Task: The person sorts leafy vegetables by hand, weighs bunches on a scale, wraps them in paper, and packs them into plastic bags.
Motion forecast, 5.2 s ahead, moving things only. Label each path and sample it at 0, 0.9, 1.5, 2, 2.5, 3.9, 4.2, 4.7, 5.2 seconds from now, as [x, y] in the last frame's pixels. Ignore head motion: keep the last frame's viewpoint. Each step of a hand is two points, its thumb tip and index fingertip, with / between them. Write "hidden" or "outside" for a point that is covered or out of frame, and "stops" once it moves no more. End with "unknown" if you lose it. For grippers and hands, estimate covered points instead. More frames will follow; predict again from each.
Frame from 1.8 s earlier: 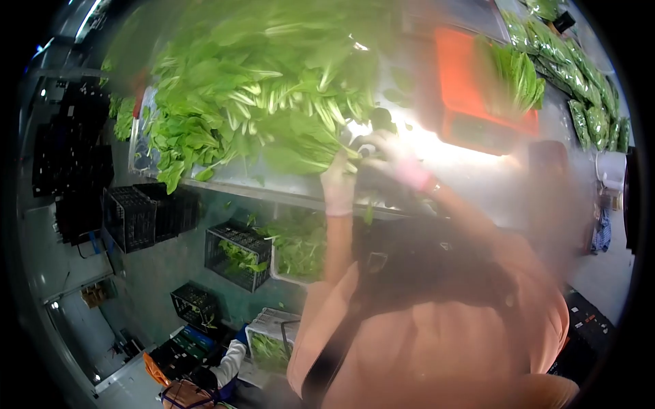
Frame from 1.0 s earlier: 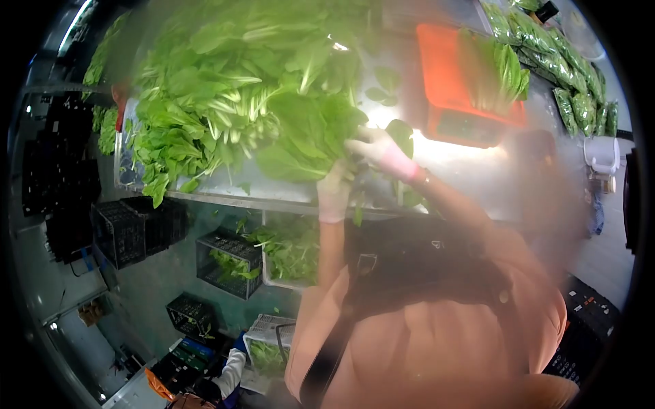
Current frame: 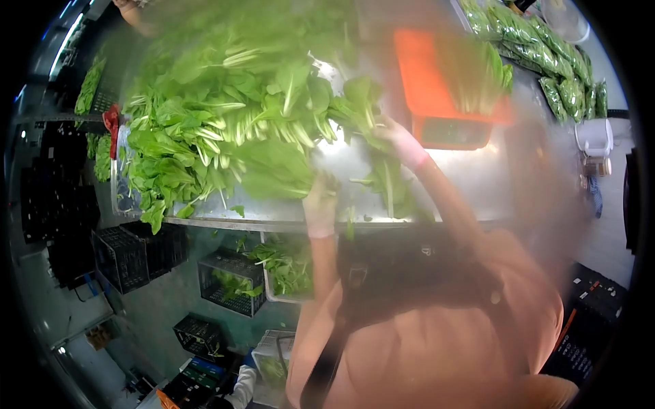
bunch of leafy greens: [276, 171] [291, 171] [281, 182] [285, 171] [278, 170] [238, 206] [251, 196] [267, 175] [281, 176]
bok choy plant: [358, 107] [304, 141] [293, 145] [296, 137] hidden hidden hidden hidden hidden
bok choy plant: hidden hidden hidden hidden hidden hidden [293, 82] [336, 96] [303, 137]
left hand: [323, 176]/[317, 170] [343, 170]/[344, 162] [324, 171]/[325, 166] [329, 176]/[326, 163] [323, 175]/[325, 168] [280, 199]/[271, 185] [287, 200]/[286, 182] [306, 184]/[301, 168] [327, 175]/[328, 167]
right hand: [374, 130]/[369, 122] [353, 168]/[354, 159] [368, 172]/[367, 167] [349, 173]/[347, 181] [337, 180]/[337, 164] [337, 164]/[344, 177] [286, 108]/[301, 110] [344, 118]/[345, 118] [335, 159]/[333, 159]

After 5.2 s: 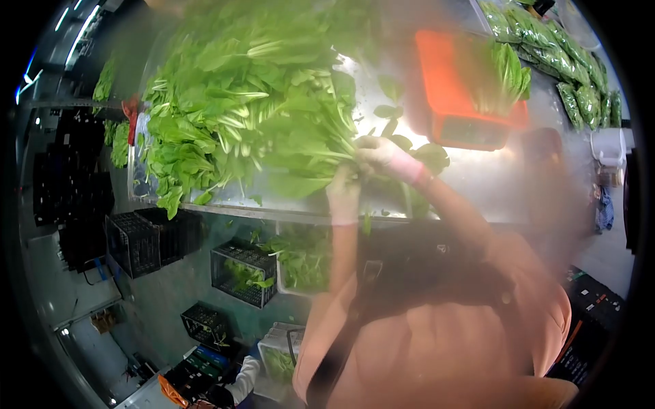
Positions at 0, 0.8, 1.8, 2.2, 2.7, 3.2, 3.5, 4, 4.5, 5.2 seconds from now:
bunch of leafy greens: [302, 166] [291, 182] [295, 170] [248, 198] [256, 194] [267, 182] [280, 170] [304, 166] [309, 206] [356, 192]
bok choy plant: [325, 128] [331, 145] [378, 120] [373, 186] [379, 187] [379, 187] [379, 187] [379, 187] hidden hidden
large bok choy plant: hidden hidden hidden hidden [315, 66] [365, 69] [381, 75] [363, 87] [353, 133] [408, 126]
left hand: [348, 167]/[349, 159] [341, 175]/[338, 166] [345, 177]/[345, 166] [292, 192]/[284, 183] [304, 195]/[294, 183] [309, 188]/[309, 171] [329, 177]/[326, 163] [356, 168]/[353, 160] [369, 178]/[361, 171] [397, 180]/[397, 175]
right hand: [356, 151]/[355, 151] [359, 163]/[363, 158] [360, 158]/[353, 159] [390, 185]/[393, 173] [326, 93]/[338, 89] [391, 102]/[387, 108] [400, 120]/[391, 121] [382, 135]/[379, 133] [376, 174]/[376, 160] [425, 173]/[423, 167]

